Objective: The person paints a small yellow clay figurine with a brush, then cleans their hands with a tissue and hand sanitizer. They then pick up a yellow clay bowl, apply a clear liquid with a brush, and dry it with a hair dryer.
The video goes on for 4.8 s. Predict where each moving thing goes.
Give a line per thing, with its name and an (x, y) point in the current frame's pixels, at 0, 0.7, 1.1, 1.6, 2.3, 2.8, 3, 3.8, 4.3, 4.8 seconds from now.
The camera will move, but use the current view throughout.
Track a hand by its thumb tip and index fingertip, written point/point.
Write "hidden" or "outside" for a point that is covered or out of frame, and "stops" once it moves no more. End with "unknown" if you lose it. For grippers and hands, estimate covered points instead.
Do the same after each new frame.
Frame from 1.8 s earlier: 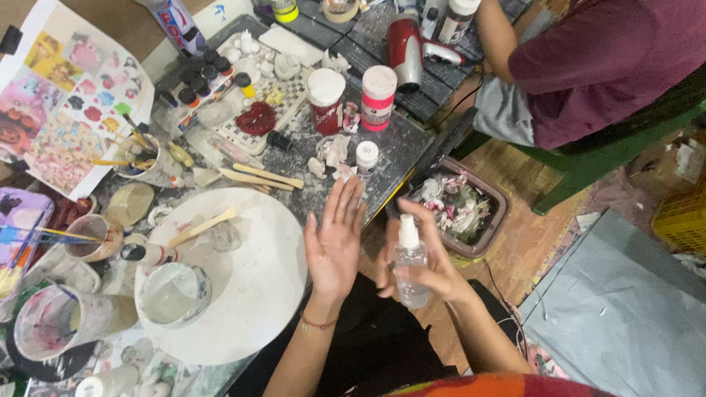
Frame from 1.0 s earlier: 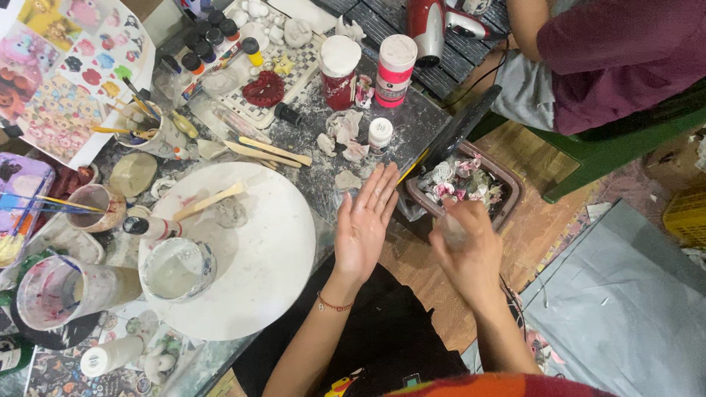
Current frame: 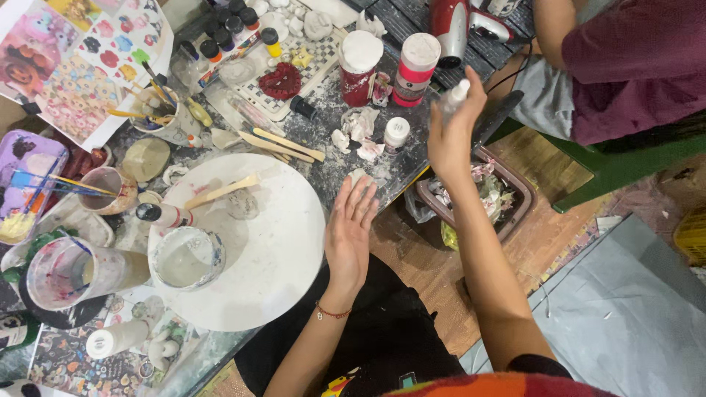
clear spray bottle: (451, 103) (431, 115) stops
crumpled white tissue: (340, 141) (335, 138) (349, 166) (367, 204) (408, 208) (377, 237) (370, 235) (377, 227) (422, 186) (431, 233)
left hand: (339, 204)/(351, 178) (335, 208)/(346, 215) (284, 203)/(321, 160) (298, 207)/(366, 169) (290, 221)/(355, 169) (303, 222)/(374, 180) (320, 233)/(397, 204) (330, 229)/(397, 197) (342, 259)/(405, 219) (339, 242)/(390, 195)
right hand: (438, 107)/(470, 72) (339, 146)/(340, 129) (360, 183)/(365, 166) (374, 216)/(375, 204) (409, 209)/(416, 202) (383, 246)/(387, 227) (372, 243)/(375, 232) (380, 228)/(382, 217) (425, 189)/(431, 186) (431, 227)/(437, 225)

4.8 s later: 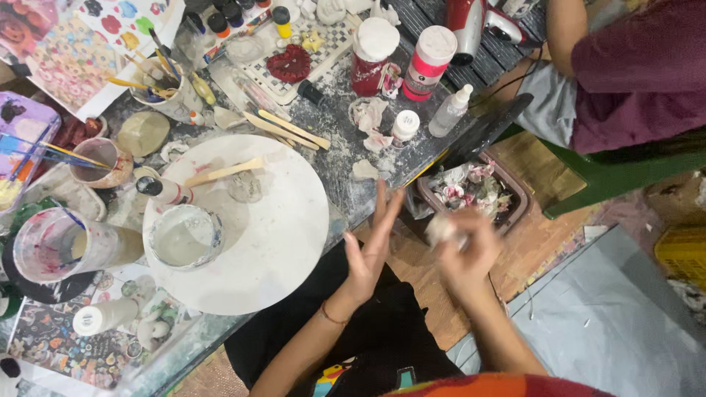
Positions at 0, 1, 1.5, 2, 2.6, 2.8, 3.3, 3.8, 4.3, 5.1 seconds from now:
crumpled white tissue: (441, 229) (364, 277) (330, 273) (352, 217) (397, 222) (399, 234) (415, 236) (418, 226) (339, 153) hidden
left hand: (348, 232)/(401, 188) (310, 199)/(378, 159) (321, 201)/(390, 170) (369, 228)/(405, 202) (381, 241)/(380, 188) (393, 243)/(394, 195) (407, 242)/(401, 231) (405, 241)/(397, 232) (341, 187)/(328, 178) outside
right hand: (439, 223)/(446, 221) (384, 275)/(384, 270) (345, 271)/(346, 263) (370, 220)/(370, 212) (406, 225)/(408, 213) (408, 235)/(408, 227) (428, 247)/(422, 229) (417, 245)/(423, 227) (366, 172)/(365, 156) (72, 177)/(2, 143)

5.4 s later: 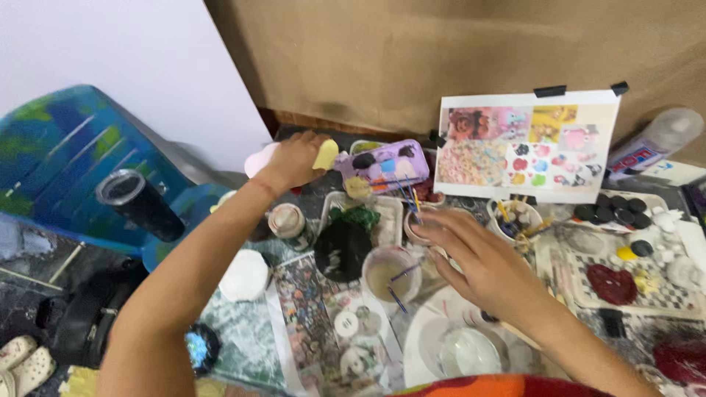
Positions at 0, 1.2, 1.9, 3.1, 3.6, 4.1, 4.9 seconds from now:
yellow clay bowl: (324, 154) (327, 158) (306, 107) (467, 355) (441, 369) (403, 360) (447, 372)
left hand: (323, 173)/(328, 137) (326, 170)/(329, 137) (289, 89)/(300, 83) (463, 326)/(497, 340) (424, 363)/(460, 337) (393, 365)/(401, 324) (447, 395)/(433, 331)
right hand: (437, 261)/(419, 227) (489, 271)/(488, 235) (486, 284)/(489, 248) outside/(543, 377) outside/(572, 388) outside/(553, 379) outside/(532, 386)

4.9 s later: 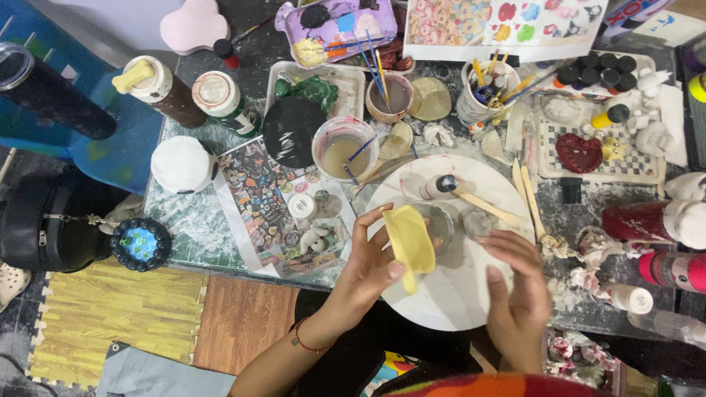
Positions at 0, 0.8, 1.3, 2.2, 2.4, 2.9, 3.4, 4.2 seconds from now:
yellow clay bowl: (409, 244) (455, 262) (460, 274) (408, 263) (366, 255) (317, 252) (269, 238) (298, 231)
left hand: (402, 265)/(392, 205) (424, 262)/(465, 234) (426, 245)/(475, 247) (378, 253)/(419, 225) (330, 244)/(378, 214) (281, 254)/(317, 213) (229, 234)/(268, 202) (260, 234)/(300, 188)
right hand: (486, 265)/(492, 249) (497, 300)/(505, 261) (445, 310)/(448, 273) (543, 327)/(530, 329) (533, 315)/(512, 325) (499, 255)/(495, 257) (489, 202)/(490, 209) (574, 254)/(581, 257)

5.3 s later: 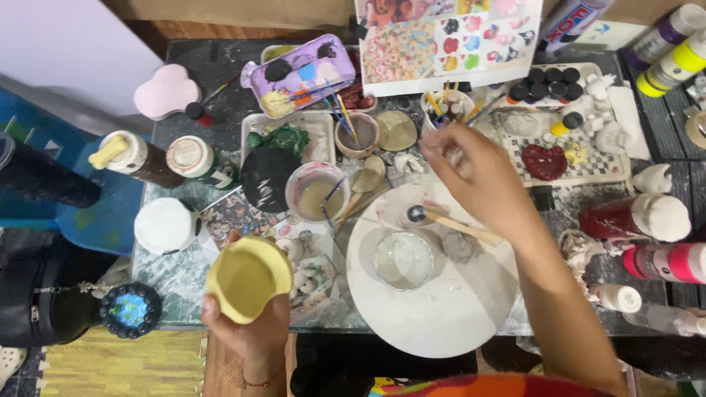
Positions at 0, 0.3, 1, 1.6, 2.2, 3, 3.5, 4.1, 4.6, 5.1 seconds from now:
yellow clay bowl: (249, 278) (237, 258) (231, 237) (235, 231) (232, 234) (318, 285) (335, 287) (343, 281) (353, 281) (359, 282)
blue paintbrush with yellow-stained tip: (310, 94) (313, 86) (314, 79) (294, 83) (305, 81) (450, 268) (445, 286) (448, 282) (453, 273) (481, 278)
left hand: (206, 292)/(236, 234) (194, 272)/(222, 219) (191, 245)/(222, 204) (196, 239)/(225, 199) (189, 240)/(224, 199) (263, 287)/(330, 228) (292, 309)/(329, 232) (300, 299)/(335, 227) (305, 270)/(363, 231) (312, 274)/(368, 232)
right hand: (428, 155)/(429, 140) (352, 72)/(347, 69) (338, 66)/(339, 58) (322, 71)/(304, 64) (331, 65)/(330, 58) (514, 305)/(516, 298) (496, 327)/(505, 318) (501, 327)/(505, 315) (507, 307)/(513, 307) (530, 302)/(527, 295)

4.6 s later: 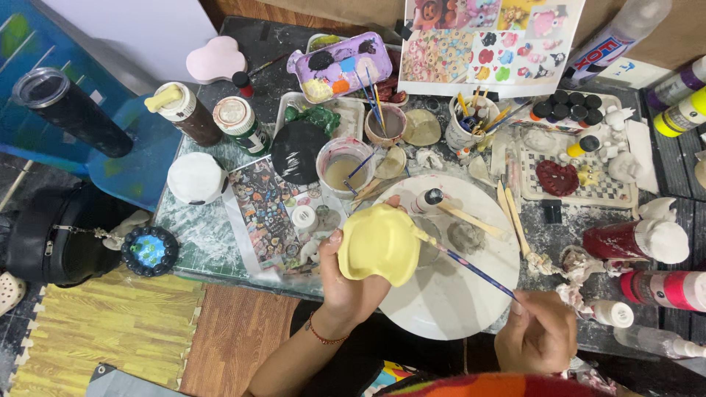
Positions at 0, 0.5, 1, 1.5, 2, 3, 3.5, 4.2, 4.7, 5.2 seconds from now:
yellow clay bowl: (379, 245) (385, 248) (394, 256) (393, 250) (395, 249) (387, 241) (393, 243) (395, 245) (404, 245) (397, 226)
blue paintbrush with yellow-stained tip: (468, 264) (495, 270) (490, 271) (477, 269) (470, 273) (475, 297) (477, 292) (470, 286) (540, 332) (510, 326)
left hand: (338, 227)/(394, 202) (344, 232)/(397, 205) (355, 237)/(412, 219) (358, 252)/(395, 206) (360, 251)/(395, 205) (348, 230)/(399, 202) (355, 235)/(402, 202) (356, 237)/(407, 205) (365, 224)/(419, 207) (360, 220)/(394, 194)
right hand: (518, 297)/(525, 296) (542, 292)/(540, 286) (544, 280)/(538, 278) (536, 318)/(541, 312) (516, 317)/(529, 311) (521, 339)/(533, 333) (521, 336)/(532, 329) (521, 335)/(531, 330) (608, 350)/(589, 337) (557, 370)/(555, 344)

